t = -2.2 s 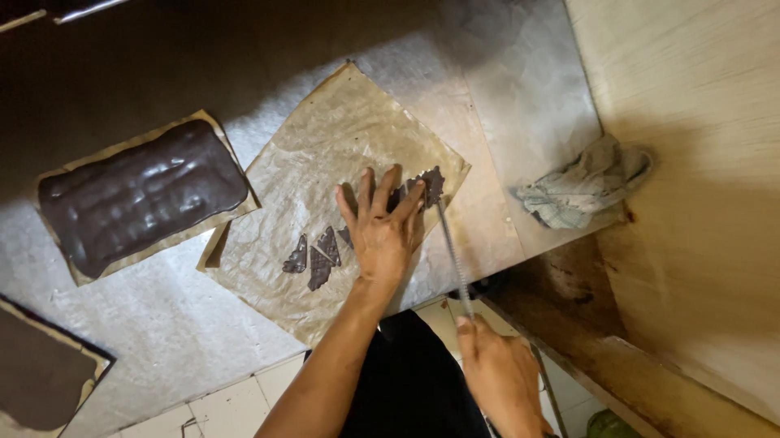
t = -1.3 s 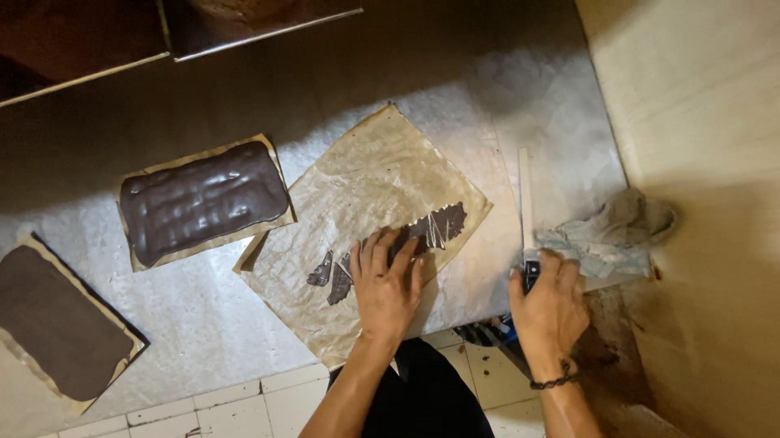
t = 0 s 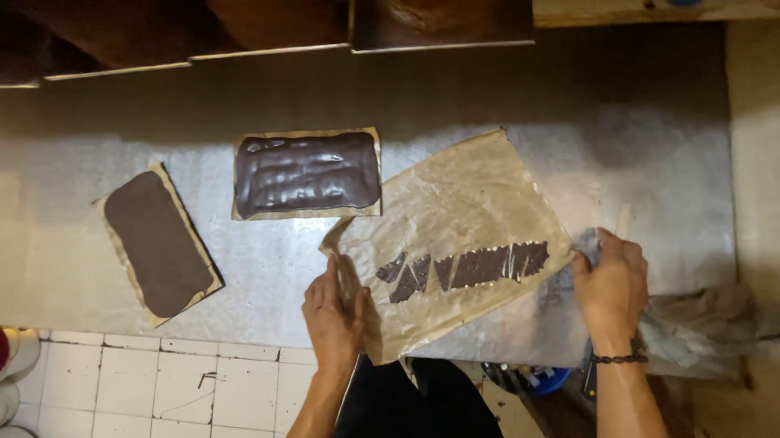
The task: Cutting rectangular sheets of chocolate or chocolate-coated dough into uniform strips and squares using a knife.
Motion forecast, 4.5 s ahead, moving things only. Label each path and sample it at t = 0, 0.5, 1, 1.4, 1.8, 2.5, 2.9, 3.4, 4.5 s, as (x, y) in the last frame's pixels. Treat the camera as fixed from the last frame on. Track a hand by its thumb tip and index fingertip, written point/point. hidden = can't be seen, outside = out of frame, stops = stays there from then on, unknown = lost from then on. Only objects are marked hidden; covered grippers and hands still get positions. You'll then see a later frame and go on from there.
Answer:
long serrated knife with black handle: (623, 225) (623, 225) (623, 225) (638, 262) (645, 282) (427, 324) (387, 303) (371, 291) (373, 349)
parchment sheet with cut chocolate triangles: (445, 243) (458, 241) (470, 216) (554, 132) (539, 137) stops
glossy rectangular chocolate sheet on paper: (307, 174) (307, 174) (307, 174) (307, 174) (327, 206) (335, 252) (328, 249) stops
left hand: (367, 293)/(332, 258) (364, 276)/(352, 247) (369, 232)/(363, 205) (421, 116)/(415, 85) (363, 229)/(350, 188) (381, 270)/(381, 228) (381, 260)/(381, 219) stops
right hand: (582, 260)/(601, 235) (578, 256)/(591, 236) (582, 262)/(594, 242) (704, 203)/(726, 183) (624, 336)/(639, 329) (421, 364)/(441, 357) (385, 342)/(396, 348) (375, 331)/(382, 349) (369, 393)/(375, 408)

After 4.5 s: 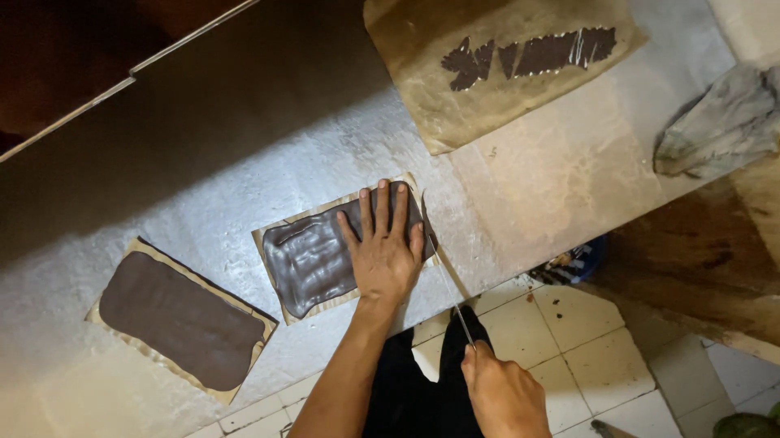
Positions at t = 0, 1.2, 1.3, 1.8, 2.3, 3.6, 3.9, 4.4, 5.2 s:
long serrated knife with black handle: (458, 311) (499, 275) (481, 274) (380, 243) (385, 242) (458, 345) (471, 303) (510, 291) (524, 279)
thin chocolate trimmings: (428, 225) (428, 225) (428, 225) (428, 225) (428, 225) (428, 225) (428, 225) (453, 216) (452, 204)
left hand: (419, 224)/(400, 185) (371, 241)/(346, 203) (374, 242)/(350, 203) (365, 216)/(345, 180) (367, 214)/(345, 179) (368, 213)/(345, 178) (370, 215)/(347, 181) (470, 247)/(435, 206) (466, 232)/(454, 203)
right hand: (469, 354)/(479, 366) (504, 320)/(514, 306) (489, 320)/(498, 305) (406, 266)/(421, 276) (400, 269)/(416, 282) (477, 384)/(490, 385) (484, 350)/(495, 352) (517, 333)/(525, 328) (534, 327)/(539, 325)

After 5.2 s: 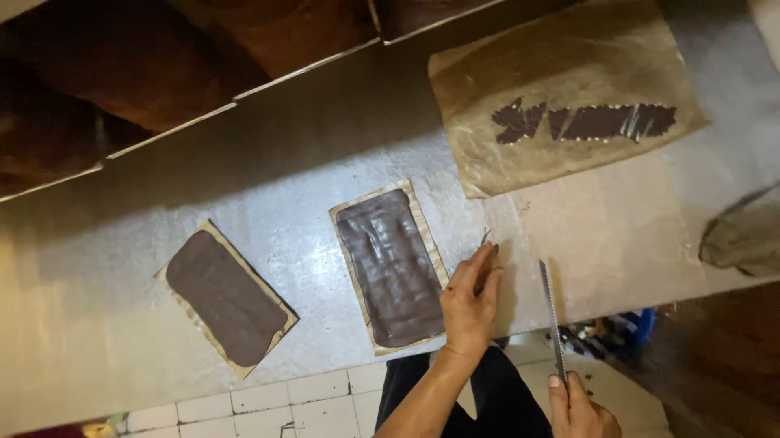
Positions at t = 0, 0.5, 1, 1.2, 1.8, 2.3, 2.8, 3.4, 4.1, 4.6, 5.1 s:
long serrated knife with black handle: (555, 335) (494, 305) (370, 262) (362, 252) (362, 253) (358, 253) (369, 244) (383, 265) (440, 373) (453, 366) (356, 254)
glossy rectangular chocolate sheet on paper: (390, 268) (377, 259) (343, 265) (344, 265) (345, 265) (360, 256) (352, 254) (356, 252) (358, 253) (361, 256) (367, 253)
thin chocolate trimmings: (490, 247) (447, 271) stops
left hand: (500, 275)/(493, 246) (386, 260)/(369, 224) (351, 245)/(337, 212) (353, 246)/(336, 212) (348, 245)/(330, 212) (342, 247)/(330, 216) (356, 243)/(342, 210) (358, 241)/(344, 208) (358, 241)/(343, 208) (346, 242)/(333, 208) (347, 247)/(338, 214)
right hand: (557, 386)/(564, 386) (497, 356)/(508, 345) (373, 298)/(386, 309) (367, 286)/(380, 293) (364, 288)/(378, 295) (360, 286)/(375, 293) (371, 278)/(385, 284) (381, 298)/(396, 313) (448, 432)/(461, 427) (459, 434)/(471, 425) (352, 281)/(374, 291)

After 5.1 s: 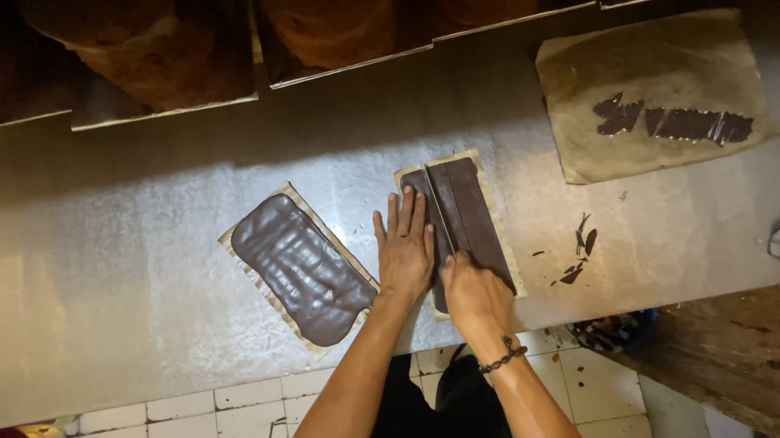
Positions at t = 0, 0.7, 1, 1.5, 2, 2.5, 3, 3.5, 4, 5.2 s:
long serrated knife with black handle: (447, 234) (455, 274) (473, 341) (490, 382) (538, 289) (545, 196) (425, 260) (411, 252) (443, 313) (428, 250)
glossy rectangular chocolate sheet on paper: (457, 234) (458, 230) (458, 231) (462, 233) (460, 227) (455, 211) (447, 214) (444, 215) (448, 212) (438, 215)
left hand: (431, 228)/(422, 196) (429, 226)/(416, 192) (429, 226)/(417, 192) (431, 221)/(420, 187) (405, 244)/(395, 204) (457, 283)/(438, 247) (385, 252)/(367, 209) (399, 255)/(380, 211) (402, 254)/(383, 210) (408, 258)/(395, 216)
right hand: (451, 258)/(458, 272) (460, 308)/(469, 326) (482, 393)/(491, 393) (510, 435)/(516, 427) (520, 319)/(505, 314) (536, 236)/(530, 259) (433, 296)/(445, 309) (419, 288)/(429, 301) (448, 362)/(459, 375) (433, 287)/(446, 308)

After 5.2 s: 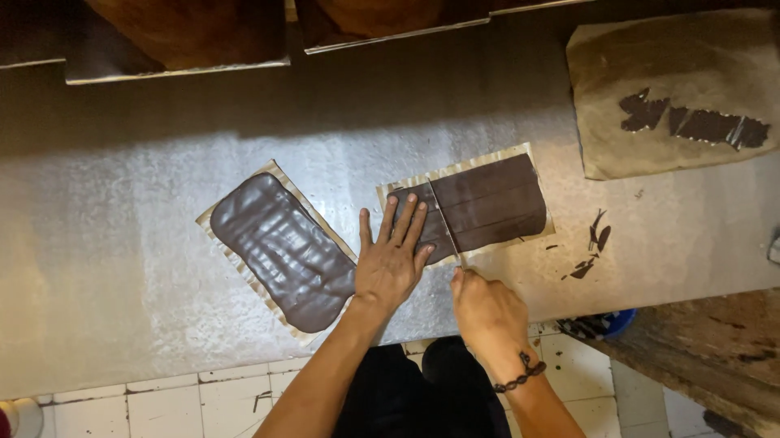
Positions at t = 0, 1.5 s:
long serrated knife with black handle: (452, 241) (473, 239)
left hand: (432, 248)/(420, 205) (454, 236)/(439, 198)
right hand: (458, 278)/(468, 299) (482, 274)/(489, 296)

